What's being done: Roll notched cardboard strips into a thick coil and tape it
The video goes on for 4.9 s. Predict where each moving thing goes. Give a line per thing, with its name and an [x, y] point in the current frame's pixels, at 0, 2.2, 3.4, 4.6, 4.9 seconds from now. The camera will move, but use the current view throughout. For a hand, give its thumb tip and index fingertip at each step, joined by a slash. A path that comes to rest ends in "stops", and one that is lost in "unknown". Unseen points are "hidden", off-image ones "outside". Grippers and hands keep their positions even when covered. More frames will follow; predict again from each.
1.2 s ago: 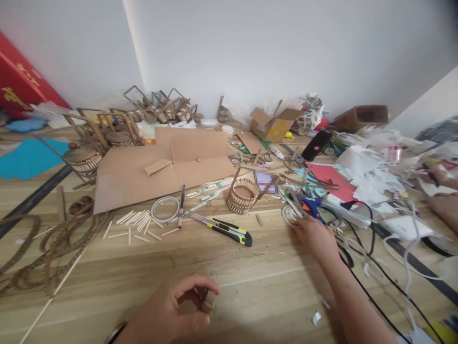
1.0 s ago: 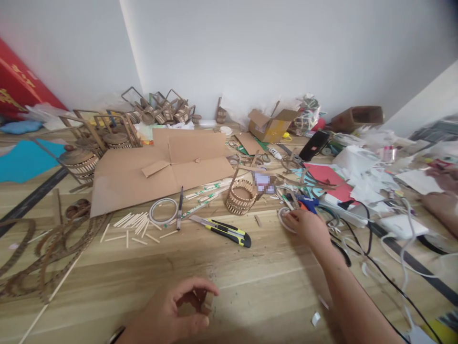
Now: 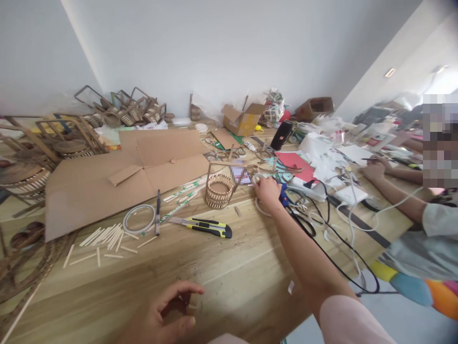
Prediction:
rolled cardboard coil: [182, 301] [173, 273] [176, 275] [186, 292] [188, 295]
thin greyish tape roll: [259, 180] hidden [203, 263] [205, 266] [208, 263]
left hand: [196, 316]/[199, 294] [180, 277]/[183, 260] [178, 271]/[179, 256] [189, 289]/[190, 282] [186, 295]/[188, 281]

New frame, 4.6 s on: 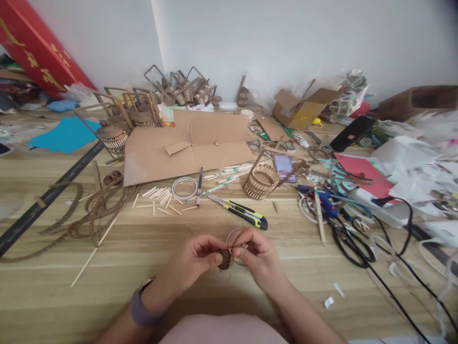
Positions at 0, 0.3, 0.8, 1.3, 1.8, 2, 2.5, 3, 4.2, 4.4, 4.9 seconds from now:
rolled cardboard coil: [225, 259] [224, 262] [222, 267] [222, 249] [224, 254] [222, 250] [224, 260] [227, 263] [219, 252] [225, 261] [226, 262]
thin greyish tape roll: [240, 246] [241, 244] [241, 244] [241, 244] [241, 244] [241, 244] [241, 244] [241, 244] [262, 244] [286, 220] [286, 214]
white tape roll with green-printed core: hidden hidden hidden hidden hidden hidden hidden hidden [219, 218] [226, 225] [226, 226]
left hand: [229, 258]/[226, 253] [222, 262]/[224, 251] [214, 265]/[217, 261] [218, 256]/[227, 238] [211, 253]/[230, 236] [215, 251]/[224, 237] [218, 267]/[235, 258] [217, 268]/[235, 263] [224, 257]/[229, 244] [230, 266]/[236, 255] [219, 266]/[236, 259]
right hand: [233, 248]/[237, 252] [222, 253]/[232, 254] [223, 267]/[224, 273] [221, 245]/[225, 250] [224, 251]/[234, 257] [222, 250]/[234, 258] [291, 223]/[289, 229] [377, 221]/[367, 222] [264, 261]/[260, 263] [278, 239]/[272, 226] [253, 226]/[253, 230]

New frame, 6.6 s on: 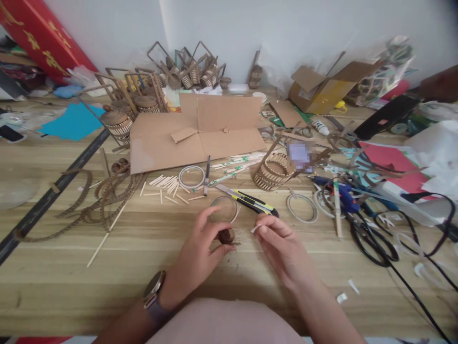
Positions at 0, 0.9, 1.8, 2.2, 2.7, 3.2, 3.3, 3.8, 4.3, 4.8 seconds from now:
rolled cardboard coil: [226, 235] [228, 242] [227, 246] [226, 246] [231, 247] [225, 241] stops
small piece of white tape: [255, 228] [235, 242] [231, 239] [233, 242] [236, 246] [229, 236] stops
left hand: [228, 242]/[232, 228] [233, 250]/[236, 236] [224, 249]/[222, 250] [223, 249]/[224, 248] [227, 249]/[240, 239] [228, 245]/[232, 231] [228, 244]/[232, 232] [228, 245]/[231, 233] stops
right hand: [259, 227]/[259, 228] [237, 235]/[239, 238] [231, 239]/[230, 225] [230, 243]/[225, 243] [234, 243]/[234, 235] [237, 240]/[231, 245] stops

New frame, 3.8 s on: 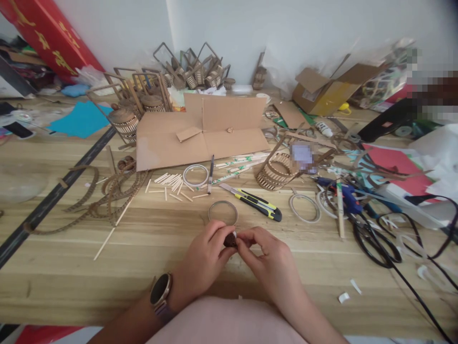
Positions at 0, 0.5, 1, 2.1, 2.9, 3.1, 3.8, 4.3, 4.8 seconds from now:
rolled cardboard coil: [230, 240] [230, 241] [228, 239] [231, 243] [231, 243] [233, 244] [237, 250] [234, 247] [227, 237]
small piece of white tape: [235, 234] [234, 234] [232, 233] [237, 238] [238, 239] [239, 240] [246, 244] [266, 241] [287, 239]
left hand: [232, 242]/[236, 230] [229, 242]/[236, 231] [229, 242]/[234, 230] [228, 245]/[236, 236] [231, 248]/[238, 236] [231, 248]/[239, 238] [235, 258]/[245, 243] [234, 258]/[236, 245] [227, 244]/[229, 236]
right hand: [242, 238]/[236, 243] [244, 237]/[236, 243] [241, 236]/[233, 242] [243, 238]/[235, 243] [247, 238]/[243, 246] [247, 241]/[243, 249] [253, 239]/[253, 249] [307, 228]/[299, 225] [237, 251]/[235, 243]

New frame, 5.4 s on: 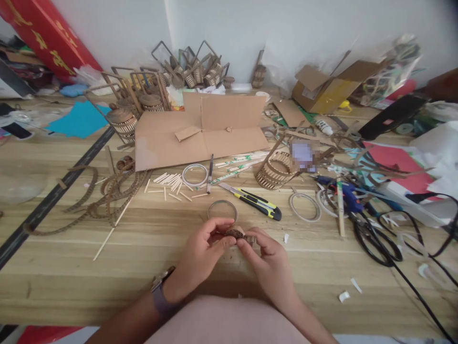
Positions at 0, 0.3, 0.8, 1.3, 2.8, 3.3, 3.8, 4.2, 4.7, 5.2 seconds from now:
rolled cardboard coil: [234, 235] [235, 238] [229, 237] [232, 252] [230, 232] [168, 210] [163, 223] [158, 235] [104, 219] outside
long notched cardboard strip: hidden hidden hidden hidden hidden hidden [107, 192] [144, 184] [248, 258] [238, 242]
curled notched cardboard strip: hidden hidden hidden hidden [61, 214] [61, 214] [61, 214] [61, 214] [61, 214] [34, 180]
left hand: [234, 237]/[232, 222] [238, 237]/[230, 223] [235, 239]/[225, 225] [237, 258]/[226, 239] [236, 242]/[235, 227] [177, 212]/[174, 202] [110, 193]/[112, 195] [167, 238]/[160, 220] [140, 199]/[139, 189] unknown
right hand: [238, 238]/[235, 243] [241, 240]/[245, 246] [253, 253]/[242, 261] [242, 253]/[249, 262] [238, 236]/[237, 232] [240, 229]/[240, 234] [240, 232]/[237, 234] [242, 233]/[239, 224] [263, 228]/[252, 223] [246, 239]/[237, 235]

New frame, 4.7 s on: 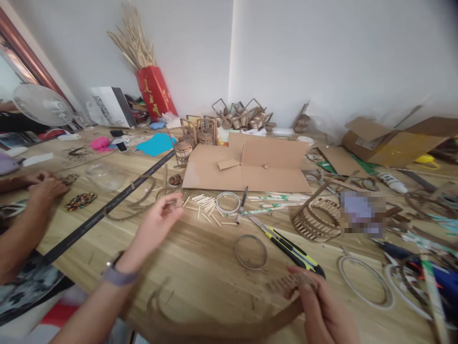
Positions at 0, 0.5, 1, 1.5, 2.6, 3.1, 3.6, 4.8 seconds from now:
rolled cardboard coil: [166, 215] [132, 174] [81, 114] [254, 154] [232, 286] [232, 285] [231, 278] [240, 280]
long notched cardboard strip: [276, 315] [264, 289] [250, 297] [244, 290] outside outside outside [346, 342]
curled notched cardboard strip: [129, 210] [135, 181] [143, 136] [260, 171] [244, 200] stops
right hand: [298, 282]/[283, 272] [276, 288]/[263, 281] [268, 292]/[257, 285] [266, 285]/[254, 283] unknown

